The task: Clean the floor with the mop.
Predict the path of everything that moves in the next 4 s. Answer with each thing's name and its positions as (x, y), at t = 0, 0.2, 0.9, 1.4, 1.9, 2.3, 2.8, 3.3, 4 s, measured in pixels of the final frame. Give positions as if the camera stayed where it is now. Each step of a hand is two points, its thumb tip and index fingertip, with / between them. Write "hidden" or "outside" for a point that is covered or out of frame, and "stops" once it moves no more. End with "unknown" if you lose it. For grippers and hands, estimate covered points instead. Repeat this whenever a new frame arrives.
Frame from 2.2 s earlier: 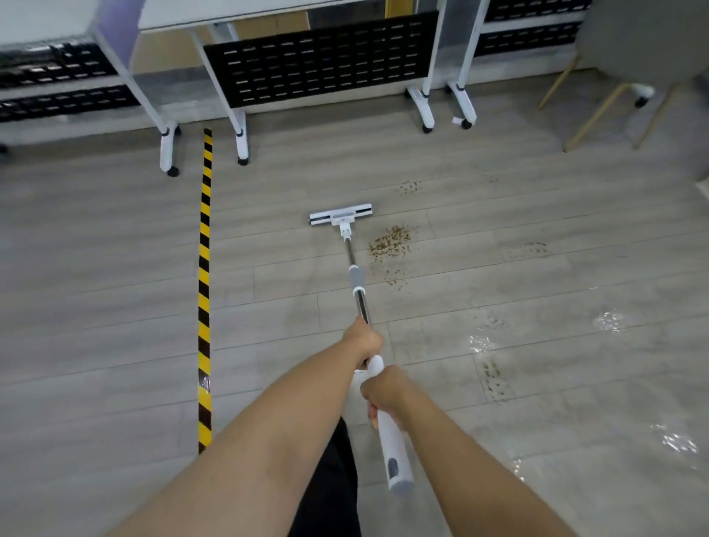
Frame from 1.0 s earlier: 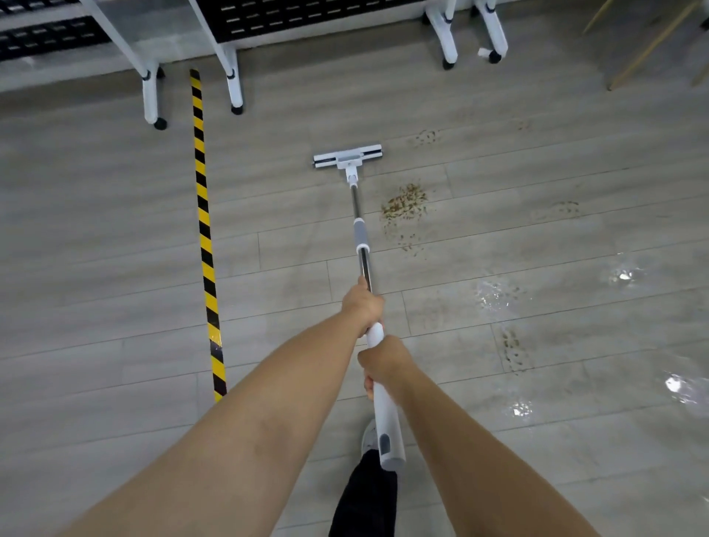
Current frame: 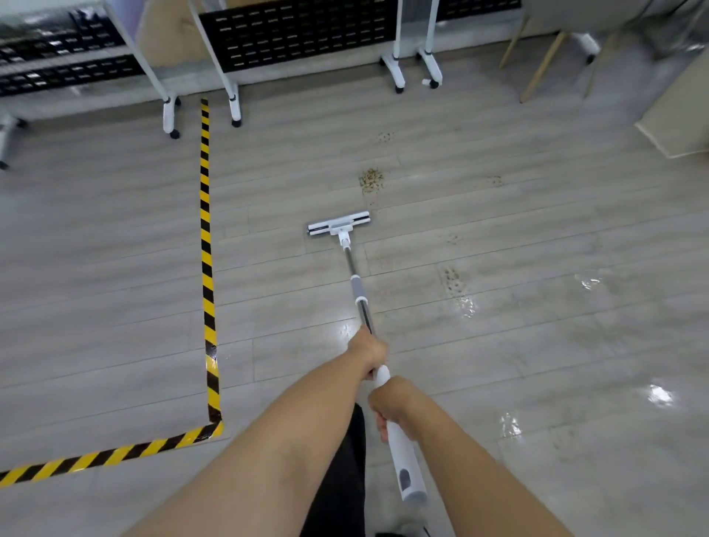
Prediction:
white sponge mop with metal pole: (358, 289) (361, 298) (335, 227) (359, 272) (419, 461) (398, 446) (359, 331) (382, 394) outside
left hand: (381, 347)/(378, 336) (384, 356)/(380, 344) (353, 280)/(349, 274) (379, 329)/(372, 316) (447, 523)/(438, 505) (424, 523)/(419, 498) (377, 389)/(374, 378) (401, 466)/(393, 435) outside
right hand: (381, 408)/(376, 411) (390, 421)/(386, 418) (346, 320)/(343, 319) (382, 384)/(379, 383) outside outside (376, 460)/(370, 450) outside outside

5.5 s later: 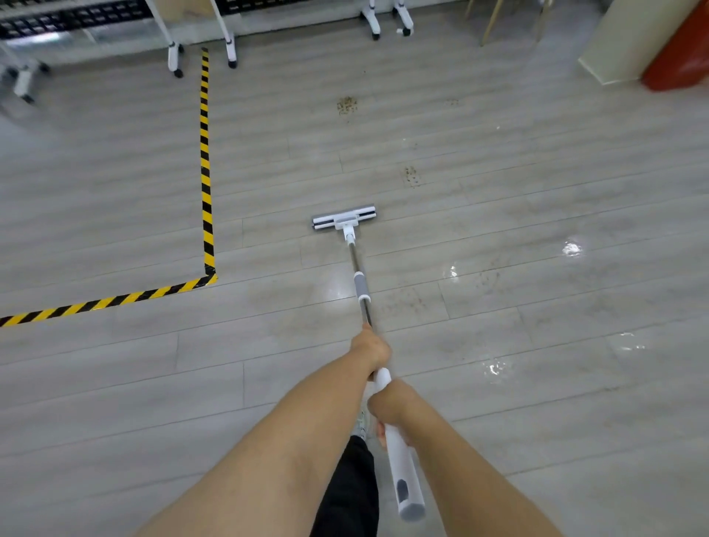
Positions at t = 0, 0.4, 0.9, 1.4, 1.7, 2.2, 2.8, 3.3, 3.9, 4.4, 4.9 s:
white sponge mop with metal pole: (361, 286) (404, 450) (387, 404) (350, 312) (360, 332) (423, 490) outside outside outside outside outside
left hand: (378, 349)/(371, 330) (433, 527)/(419, 491) (406, 480)/(397, 453) (363, 374)/(360, 360) (378, 399)/(368, 373) outside/(438, 535) outside outside outside outside outside
right hand: (385, 411)/(379, 410) outside outside (357, 444)/(356, 435) (380, 483)/(374, 477) outside outside outside outside outside outside

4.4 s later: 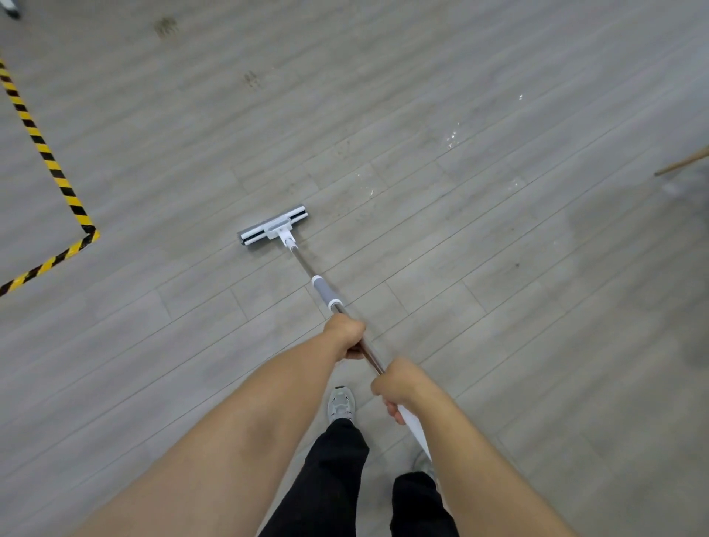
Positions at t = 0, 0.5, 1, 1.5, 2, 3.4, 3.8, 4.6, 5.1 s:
white sponge mop with metal pole: (327, 292) (356, 248) (411, 265) (457, 279) (397, 218) outside outside outside outside
left hand: (359, 328)/(360, 330) (389, 286)/(391, 288) (440, 305)/(436, 307) (505, 338)/(496, 341) (437, 272)/(434, 278) (276, 41)/(277, 47) outside/(221, 6) outside outside
right hand: (383, 393)/(382, 395) (416, 341)/(416, 341) (469, 354)/(468, 360) (551, 406)/(549, 403) (479, 329)/(478, 322) (288, 35)/(284, 37) outside outside outside

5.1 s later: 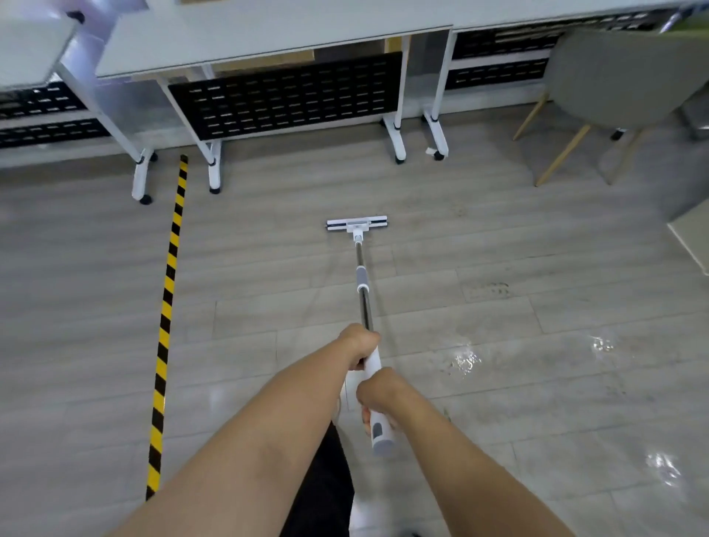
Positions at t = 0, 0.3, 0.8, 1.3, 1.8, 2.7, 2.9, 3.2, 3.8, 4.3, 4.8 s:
white sponge mop with metal pole: (362, 278) (331, 201) (334, 199) (351, 298) (381, 407) (381, 339) (375, 298) (374, 257) (358, 150) (331, 133) (331, 176)
left hand: (375, 340)/(375, 344) (344, 262)/(345, 264) (350, 257)/(350, 262) (381, 373)/(381, 376) (421, 500)/(420, 502) (412, 401)/(411, 400) (405, 360)/(402, 359) (406, 312)/(405, 314) (380, 194)/(378, 195) (343, 174)/(343, 181) (346, 221)/(344, 222)
right hand: (370, 401)/(365, 404) (332, 291)/(328, 293) (342, 289)/(343, 289) (382, 437)/(378, 439) outside (427, 470)/(426, 469) (415, 412)/(418, 415) (416, 348)/(419, 349) (383, 206)/(383, 208) (339, 177)/(337, 176) (331, 238)/(332, 243)

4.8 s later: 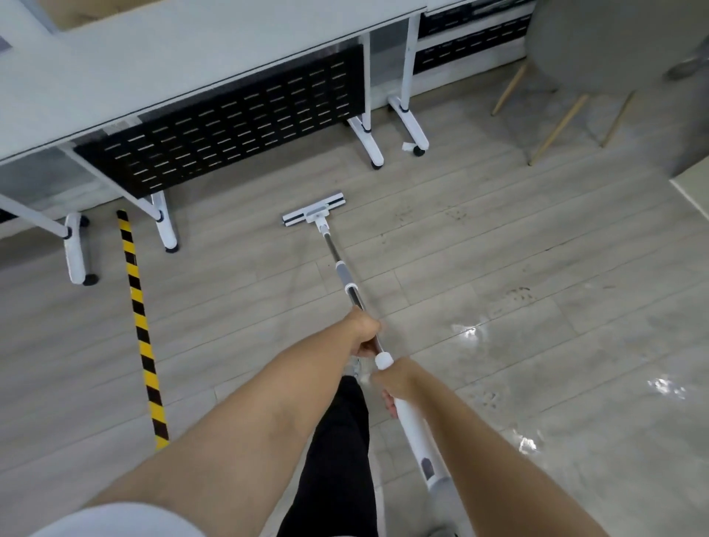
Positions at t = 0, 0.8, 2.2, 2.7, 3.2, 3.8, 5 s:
white sponge mop with metal pole: (346, 276) (410, 410) outside outside outside outside outside
left hand: (377, 327)/(373, 324) (445, 463)/(444, 462) outside outside outside outside outside
right hand: (378, 384)/(382, 391) outside outside outside outside outside outside

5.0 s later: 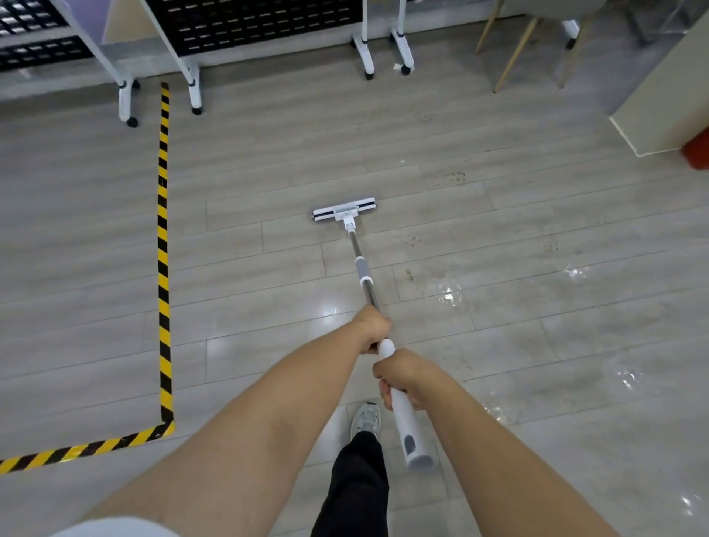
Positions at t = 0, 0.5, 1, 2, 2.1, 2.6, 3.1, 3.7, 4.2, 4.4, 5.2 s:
white sponge mop with metal pole: (363, 270) outside outside outside outside outside outside outside outside outside outside
left hand: (386, 323)/(384, 321) outside outside outside outside outside outside outside outside unknown
right hand: (384, 380)/(380, 376) outside outside outside outside outside outside outside unknown

